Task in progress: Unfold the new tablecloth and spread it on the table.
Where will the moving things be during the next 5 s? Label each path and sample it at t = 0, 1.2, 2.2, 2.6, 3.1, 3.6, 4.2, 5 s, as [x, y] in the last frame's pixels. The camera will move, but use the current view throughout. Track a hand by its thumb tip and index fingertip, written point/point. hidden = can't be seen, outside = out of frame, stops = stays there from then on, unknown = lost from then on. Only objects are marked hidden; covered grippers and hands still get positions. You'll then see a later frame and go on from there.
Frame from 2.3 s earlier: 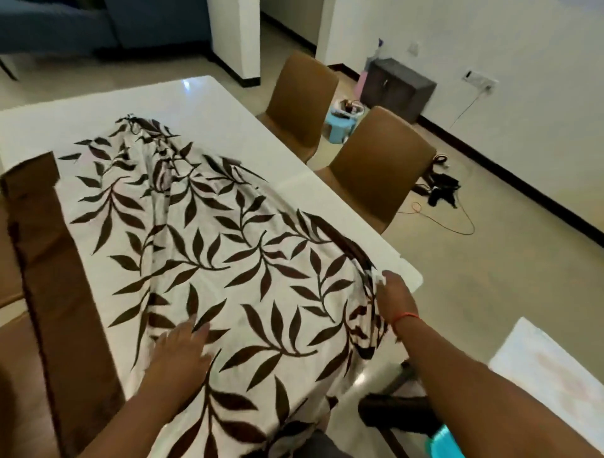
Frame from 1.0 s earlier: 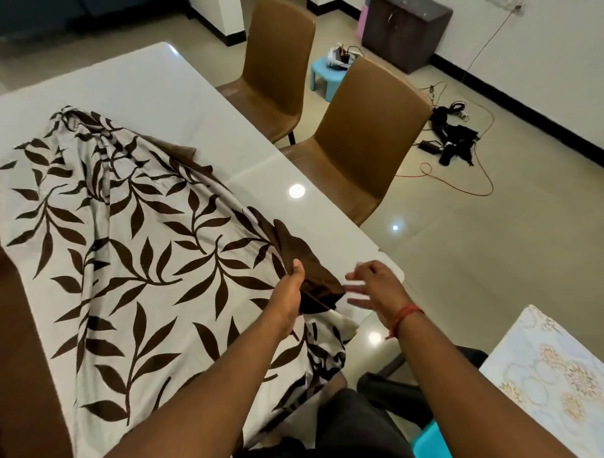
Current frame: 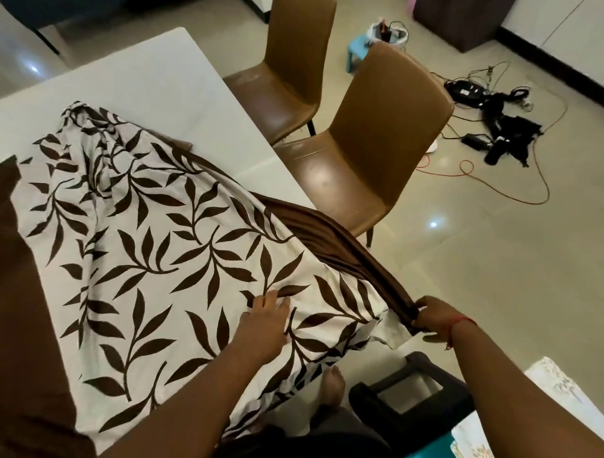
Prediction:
brown and white leaf-patterned tablecloth: [175, 274] [185, 280] [111, 210] stops
left hand: [291, 335]/[287, 295] [254, 322]/[244, 291] outside outside outside outside outside outside
right hand: [419, 327]/[414, 310] [346, 263]/[349, 247] outside outside outside outside outside outside

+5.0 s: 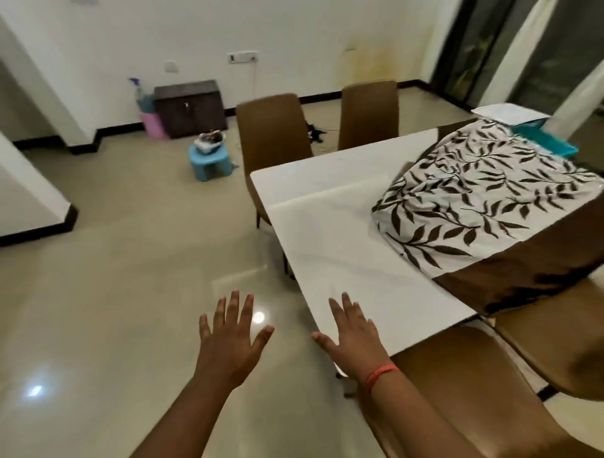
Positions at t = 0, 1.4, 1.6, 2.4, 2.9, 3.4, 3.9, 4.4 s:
brown and white leaf-patterned tablecloth: [495, 208] [454, 158] [453, 152] [422, 145] [391, 138] [357, 138] [326, 135] [320, 124]
left hand: [269, 327]/[249, 292] [372, 189]/[382, 171] [381, 174]/[391, 175] [312, 164]/[307, 182] [308, 152]/[313, 162] [272, 140]/[277, 151] [244, 128]/[254, 136] [242, 121]/[250, 124]
right hand: [318, 331]/[335, 294] [385, 185]/[391, 181] [391, 175]/[391, 172] [361, 163]/[362, 166] [321, 144]/[319, 137] [273, 181]/[277, 175] [251, 177]/[258, 182] [256, 151]/[260, 147]

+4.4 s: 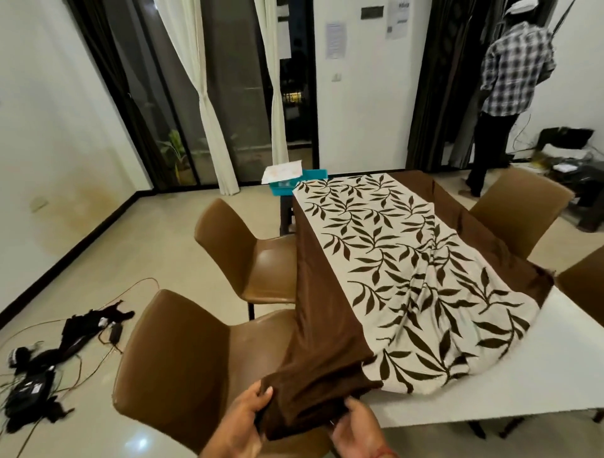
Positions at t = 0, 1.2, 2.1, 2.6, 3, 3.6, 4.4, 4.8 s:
brown and white leaf-patterned tablecloth: [401, 274] [364, 268] [386, 283] [453, 295] [461, 283] [448, 252] [503, 263] [552, 259]
left hand: [273, 396]/[281, 385] [302, 388]/[293, 403] [352, 456]/outside [480, 397]/[465, 422] outside [601, 332]/[576, 343] [555, 300]/[565, 306] [587, 314]/[576, 308]
right hand: [338, 396]/[329, 386] [351, 414]/[341, 415] [393, 429]/[378, 430] [455, 429]/[445, 418] [502, 391]/[475, 397] [594, 336]/[576, 329] outside/[597, 351] outside

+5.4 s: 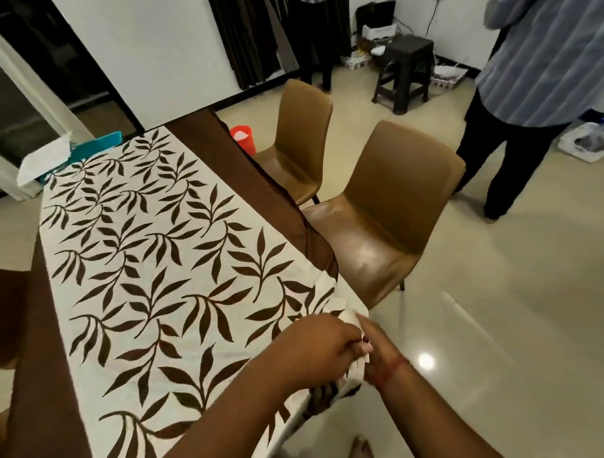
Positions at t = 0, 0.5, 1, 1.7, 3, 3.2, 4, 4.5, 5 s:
brown and white leaf-patterned tablecloth: [170, 269] [178, 274] [187, 278] [177, 266] stops
left hand: [368, 340]/[350, 347] [346, 364]/[332, 363] [246, 384]/[233, 351] outside outside outside outside outside [5, 139]/[28, 137]
right hand: [348, 311]/[330, 317] [398, 340]/[400, 328] [345, 339]/[350, 325] outside/[127, 434] outside outside outside outside outside/[17, 139]

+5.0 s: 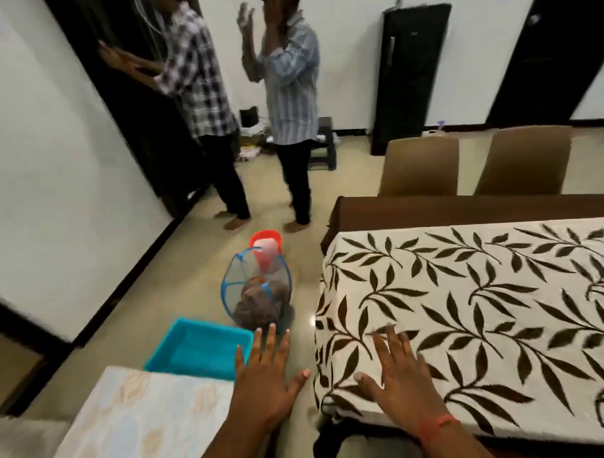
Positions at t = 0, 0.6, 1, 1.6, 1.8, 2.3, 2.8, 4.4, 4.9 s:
left hand: [306, 369]/[286, 349] [387, 264]/[389, 253] [394, 240]/[396, 232] [377, 205]/[384, 200] [376, 201]/[383, 196] [378, 196]/[380, 200] [377, 214]/[382, 211] unknown
right hand: [360, 371]/[376, 325] [389, 299]/[412, 310] [380, 272]/[400, 289] [369, 222]/[394, 222] [369, 213]/[393, 210] [388, 227]/[408, 236] [403, 284]/[428, 305] unknown

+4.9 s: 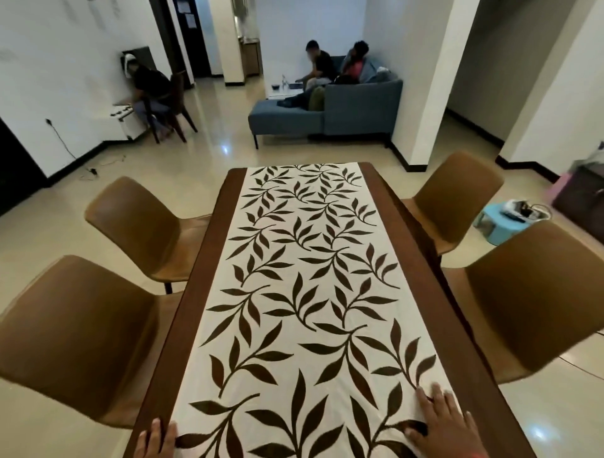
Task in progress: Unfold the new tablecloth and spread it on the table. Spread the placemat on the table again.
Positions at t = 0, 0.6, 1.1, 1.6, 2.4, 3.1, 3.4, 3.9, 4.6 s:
left hand: [189, 425]/[183, 393] outside/[174, 422] unknown
right hand: [396, 423]/[419, 402] [400, 426]/[413, 384] [436, 436]/[444, 397] [447, 398]/[461, 366] [451, 272]/[421, 253] [496, 363]/[439, 328] outside outside outside

